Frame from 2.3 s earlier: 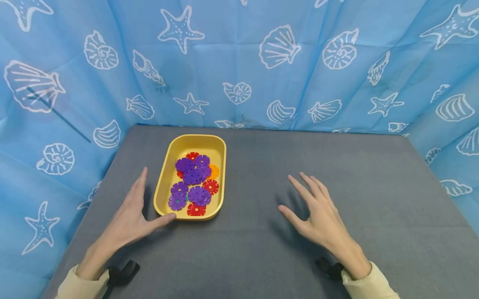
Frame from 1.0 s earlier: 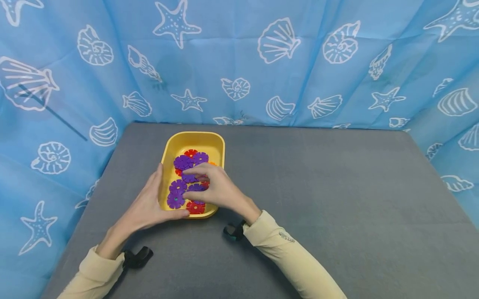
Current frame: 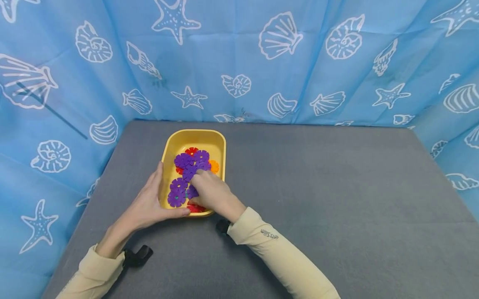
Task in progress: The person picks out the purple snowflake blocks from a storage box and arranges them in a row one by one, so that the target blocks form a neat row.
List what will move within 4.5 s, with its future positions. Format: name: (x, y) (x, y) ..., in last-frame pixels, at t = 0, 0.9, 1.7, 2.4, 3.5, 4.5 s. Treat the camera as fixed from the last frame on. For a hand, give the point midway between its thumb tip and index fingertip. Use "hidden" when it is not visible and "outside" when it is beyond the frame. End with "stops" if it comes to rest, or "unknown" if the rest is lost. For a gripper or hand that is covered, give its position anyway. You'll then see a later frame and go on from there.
purple snowflake block: (192, 191) (193, 183) (240, 163) (237, 171) stops
right hand: (195, 197) (191, 184) (239, 163) (236, 170) (238, 170) (217, 164)

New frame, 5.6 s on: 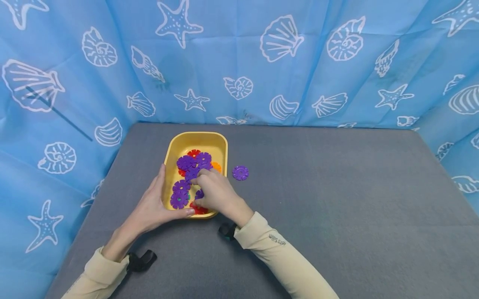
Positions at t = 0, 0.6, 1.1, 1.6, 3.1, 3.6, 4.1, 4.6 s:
purple snowflake block: (200, 194) (198, 196) (197, 196) (195, 193) (208, 174) (238, 164) (255, 165) (258, 169)
right hand: (196, 194) (200, 199) (200, 200) (195, 195) (205, 174) (236, 164) (254, 164) (258, 168)

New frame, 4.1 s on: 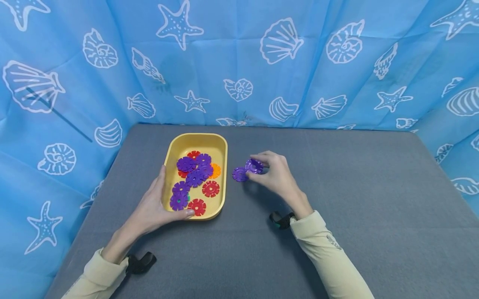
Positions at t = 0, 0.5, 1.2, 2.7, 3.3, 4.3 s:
right hand: (253, 166) (258, 169) (259, 172) (227, 167) (192, 173) (191, 179)

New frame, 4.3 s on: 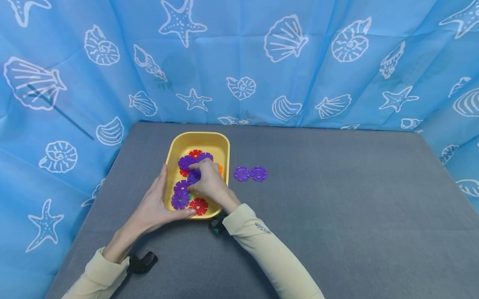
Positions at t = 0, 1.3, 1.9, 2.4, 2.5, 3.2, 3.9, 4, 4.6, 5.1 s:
purple snowflake block: (194, 176) (192, 173) (197, 171) (207, 173) (211, 173) (252, 171) (276, 168) (276, 169) stops
right hand: (192, 178) (192, 173) (196, 173) (209, 175) (212, 175) (254, 172) (279, 168) (280, 169) stops

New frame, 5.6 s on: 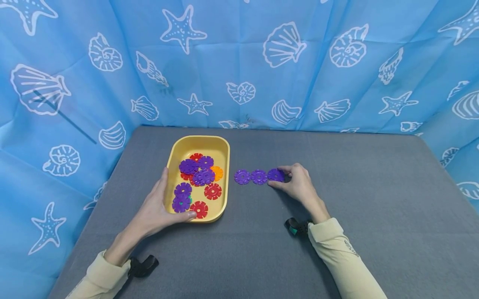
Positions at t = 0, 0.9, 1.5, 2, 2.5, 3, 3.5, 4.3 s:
purple snowflake block: (181, 203) (181, 203) (181, 203) (181, 203) (181, 203) (180, 204) (180, 204) (179, 193)
right hand: (279, 176) (256, 171) (206, 183) (184, 190) (180, 195) (180, 204) (181, 206) (179, 194)

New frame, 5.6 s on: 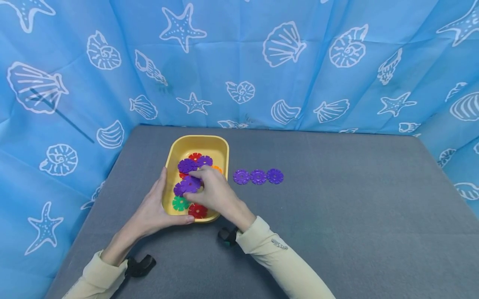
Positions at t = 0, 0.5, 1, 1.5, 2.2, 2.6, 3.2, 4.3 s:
purple snowflake block: (190, 184) (208, 182) (238, 183) (265, 183) (289, 177) (296, 176) (293, 175) (292, 176)
right hand: (191, 185) (208, 183) (238, 184) (268, 183) (292, 177) (299, 176) (295, 175) (295, 174)

